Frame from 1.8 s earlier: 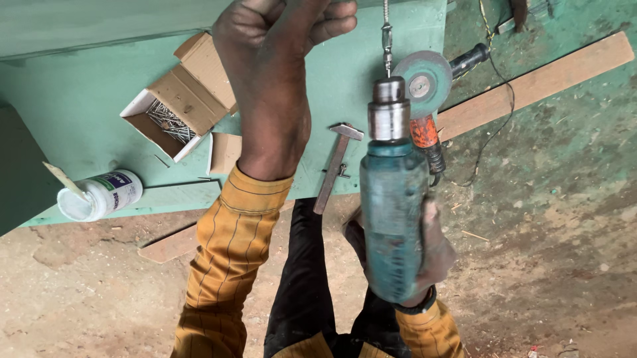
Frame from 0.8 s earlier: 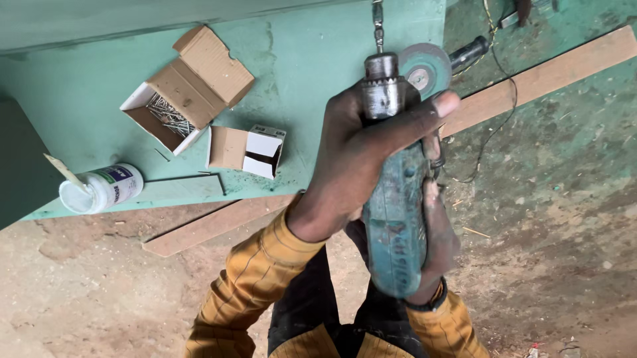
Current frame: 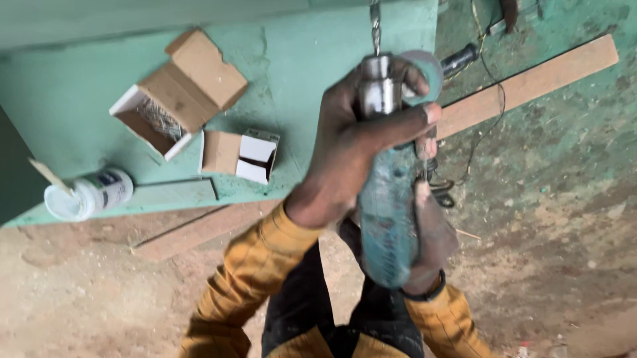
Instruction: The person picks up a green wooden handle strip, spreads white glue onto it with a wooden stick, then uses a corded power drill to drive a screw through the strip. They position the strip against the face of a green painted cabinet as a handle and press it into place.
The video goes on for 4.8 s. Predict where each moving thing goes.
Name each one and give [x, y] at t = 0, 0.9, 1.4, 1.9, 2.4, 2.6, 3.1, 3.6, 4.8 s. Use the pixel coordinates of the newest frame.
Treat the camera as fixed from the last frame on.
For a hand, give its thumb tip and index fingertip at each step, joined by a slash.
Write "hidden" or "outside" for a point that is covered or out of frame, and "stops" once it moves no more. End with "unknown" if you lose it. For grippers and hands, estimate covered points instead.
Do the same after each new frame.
teal corded power drill: [386, 177] [395, 184] [391, 203] [393, 187] [396, 169] [392, 170] [390, 194] [391, 191] [387, 167]
long silver screw: hidden outside [376, 18] hidden hidden hidden [378, 17] [379, 16] hidden
left hand: [431, 116]/[420, 87] [455, 136]/[431, 71] [433, 165]/[431, 104] [427, 141]/[428, 84] [428, 115]/[428, 77] [425, 118]/[429, 76] [423, 149]/[426, 114] [414, 144]/[423, 115] [426, 105]/[429, 93]
right hand: [370, 212]/[427, 181] [379, 215]/[422, 174] [362, 240]/[437, 207] [382, 218]/[444, 191] [377, 214]/[443, 179] [373, 211]/[439, 183] [379, 224]/[439, 196] [391, 227]/[438, 204] [380, 209]/[435, 168]

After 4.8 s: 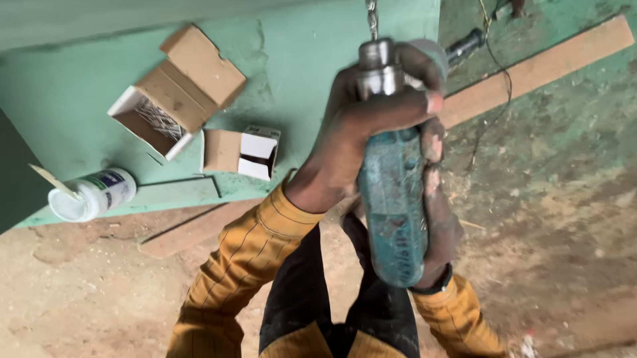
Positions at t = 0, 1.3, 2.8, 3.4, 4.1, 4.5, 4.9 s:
teal corded power drill: [390, 167] [531, 149] [522, 163] [531, 140] [538, 145] [531, 185] [413, 228]
left hand: [430, 104]/[433, 91] outside/[594, 99] outside/[569, 113] outside/[570, 71] outside/[576, 77] [559, 90]/[525, 98] [385, 165]/[388, 173]
right hand: [383, 208]/[439, 166] [424, 216]/[529, 170] [429, 228]/[537, 192] [441, 210]/[539, 168] [456, 213]/[545, 170] [458, 227]/[549, 184] [416, 257]/[443, 237]

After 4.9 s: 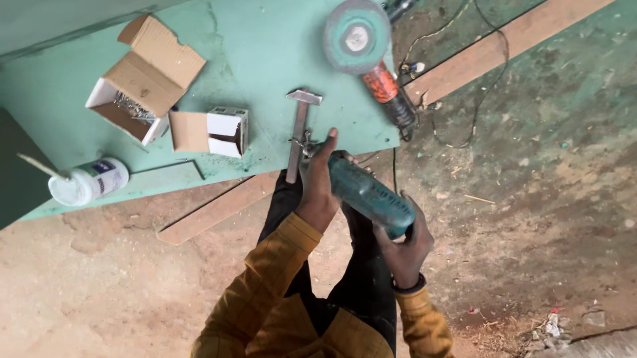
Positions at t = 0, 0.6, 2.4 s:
teal corded power drill: [362, 191] [277, 93] [296, 169]
left hand: [335, 131]/[343, 140] [267, 107]/[268, 97] [316, 283]/[317, 271]
right hand: [376, 223]/[402, 200] [285, 99]/[278, 109] outside

